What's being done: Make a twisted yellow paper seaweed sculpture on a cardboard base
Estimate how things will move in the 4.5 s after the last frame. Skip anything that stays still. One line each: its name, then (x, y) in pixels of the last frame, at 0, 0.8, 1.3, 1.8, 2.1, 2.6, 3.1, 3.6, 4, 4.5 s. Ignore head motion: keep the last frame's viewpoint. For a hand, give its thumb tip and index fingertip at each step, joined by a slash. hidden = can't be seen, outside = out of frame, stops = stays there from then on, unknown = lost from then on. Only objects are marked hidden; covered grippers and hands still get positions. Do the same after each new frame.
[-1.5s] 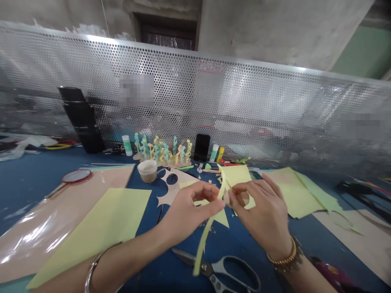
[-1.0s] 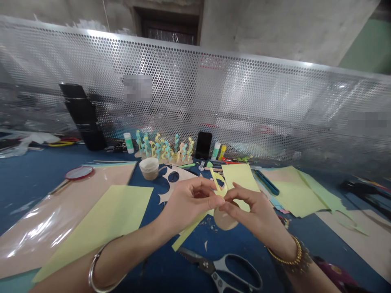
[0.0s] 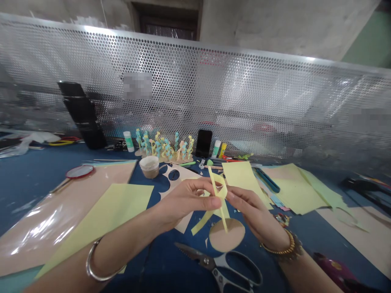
yellow paper seaweed sculpture on round cardboard base: (222, 208) (214, 200) (215, 197) (211, 192) (209, 187) (205, 179) (205, 179) (205, 180) (202, 178) (209, 186)
left hand: (224, 202)/(221, 202) (218, 195)/(213, 193) (218, 195)/(213, 193) (213, 186)/(208, 188) (211, 181)/(206, 183) (206, 175)/(202, 178) (207, 175)/(202, 179) (207, 177)/(202, 178) (205, 174)/(199, 175) (212, 182)/(206, 184)
right hand: (226, 195)/(214, 200) (214, 211)/(215, 213) (216, 207)/(213, 208) (221, 200)/(217, 200) (227, 189)/(222, 202) (230, 192)/(227, 190) (231, 194)/(226, 195) (232, 188)/(223, 190) (230, 198)/(226, 189) (230, 195)/(226, 189)

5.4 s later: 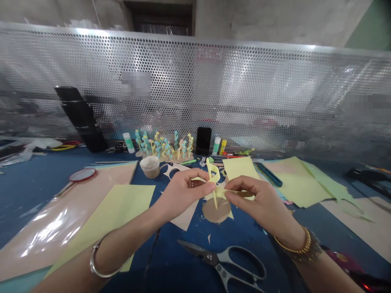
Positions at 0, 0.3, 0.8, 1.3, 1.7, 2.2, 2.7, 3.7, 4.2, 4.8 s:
yellow paper seaweed sculpture on round cardboard base: (214, 190) (212, 186) (218, 193) (217, 192) (211, 187) (209, 181) (211, 183) (217, 193) (214, 194) (217, 198)
left hand: (216, 184)/(211, 188) (214, 182)/(209, 184) (219, 186)/(217, 189) (215, 182)/(213, 183) (213, 177)/(210, 182) (209, 172)/(206, 176) (212, 175)/(208, 179) (217, 184)/(214, 189) stops
right hand: (226, 192)/(226, 194) (227, 194)/(225, 195) (219, 200)/(220, 197) (224, 201)/(222, 203) (232, 187)/(230, 187) (236, 186)/(238, 186) (212, 217)/(212, 205) (221, 199)/(223, 192) (221, 199)/(223, 195) (217, 200)/(210, 205)

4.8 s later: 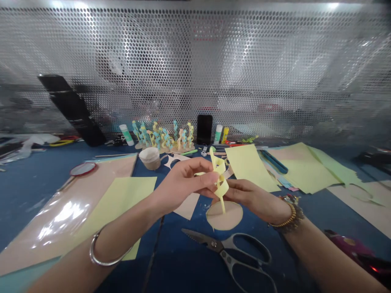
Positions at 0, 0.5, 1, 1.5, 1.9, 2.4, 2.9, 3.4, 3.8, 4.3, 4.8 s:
yellow paper seaweed sculpture on round cardboard base: (221, 189) (221, 191) (220, 197) (216, 181) (212, 177) (213, 177) (215, 179) (215, 179) (216, 180) stops
left hand: (220, 174)/(216, 179) (222, 178)/(216, 181) (221, 183)/(216, 185) (215, 169)/(212, 172) (214, 166)/(211, 171) (215, 167)/(211, 170) (216, 168)/(215, 170) (215, 166)/(214, 169) (216, 169)/(214, 171) (217, 168)/(209, 175) (219, 173)/(214, 174)
right hand: (220, 190)/(213, 196) (224, 180)/(225, 184) (223, 180)/(214, 185) (225, 183)/(225, 173) (221, 185)/(222, 185) (222, 188)/(222, 189) (225, 190)/(225, 185) (225, 195)/(224, 185) (225, 196)/(223, 186) (223, 194)/(221, 163) (225, 193)/(216, 168)

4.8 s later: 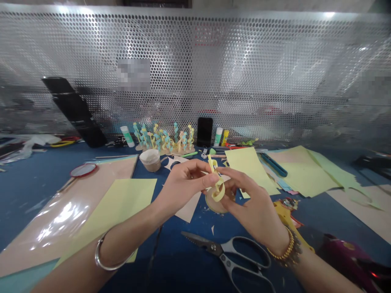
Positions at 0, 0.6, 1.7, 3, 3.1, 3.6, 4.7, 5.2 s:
yellow paper seaweed sculpture on round cardboard base: (218, 185) (217, 183) (217, 182) (210, 206) (212, 206) (223, 208) (232, 218) (230, 215)
yellow hot glue gun: (289, 221) (289, 221) (289, 221) (285, 207) (268, 208) (270, 202) stops
left hand: (219, 177)/(214, 177) (215, 173)/(214, 173) (214, 172)/(215, 172) (213, 195)/(210, 197) (216, 197)/(212, 199) (224, 210)/(219, 204) (233, 220)/(232, 210) (234, 213)/(233, 209)
right hand: (225, 196)/(216, 171) (223, 195)/(225, 164) (221, 197)/(222, 167) (264, 215)/(259, 216) (249, 215)/(246, 219) (240, 209)/(241, 202) (241, 211)/(245, 200) (241, 214)/(244, 205)

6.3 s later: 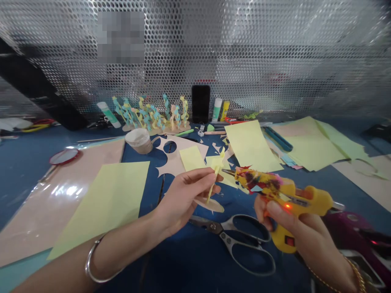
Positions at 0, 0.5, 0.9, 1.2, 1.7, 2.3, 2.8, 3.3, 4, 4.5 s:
yellow paper seaweed sculpture on round cardboard base: (214, 179) (215, 180) (215, 180) (215, 179) (218, 182) (232, 199) (232, 198) stops
yellow hot glue gun: (284, 198) (283, 198) (283, 198) (285, 203) (274, 182) stops
left hand: (218, 175)/(219, 175) (219, 176)/(220, 175) (219, 175)/(220, 174) (219, 175)/(219, 174) (221, 179)/(222, 178) (237, 196)/(236, 197) (236, 196)/(233, 195) (237, 196)/(233, 193) (235, 196)/(233, 196) (234, 196)/(231, 193)
right hand: (266, 203)/(264, 224) (263, 203)/(264, 223) (263, 203)/(267, 225) (258, 209)/(257, 211) (265, 188)/(277, 190) (241, 198)/(237, 198) (242, 199)/(240, 204) (242, 199)/(242, 200) (240, 199)/(239, 199) (245, 197)/(238, 193)

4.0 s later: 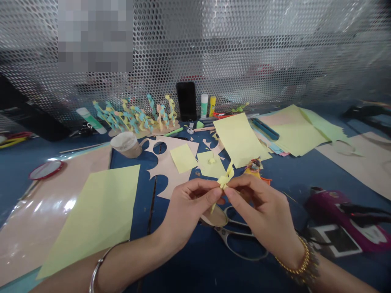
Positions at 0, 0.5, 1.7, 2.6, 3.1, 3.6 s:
yellow paper seaweed sculpture on round cardboard base: (221, 190) (220, 189) (226, 191) (218, 179) (225, 185) (229, 181)
left hand: (223, 189)/(221, 189) (222, 189)/(219, 187) (218, 184)/(219, 186) (212, 177)/(218, 185) (217, 186)/(222, 181) (213, 187)/(215, 167)
right hand: (228, 191)/(227, 191) (232, 189)/(225, 186) (228, 189)/(228, 189) (221, 189)/(222, 190) (220, 193)/(221, 195) (223, 187)/(225, 186)

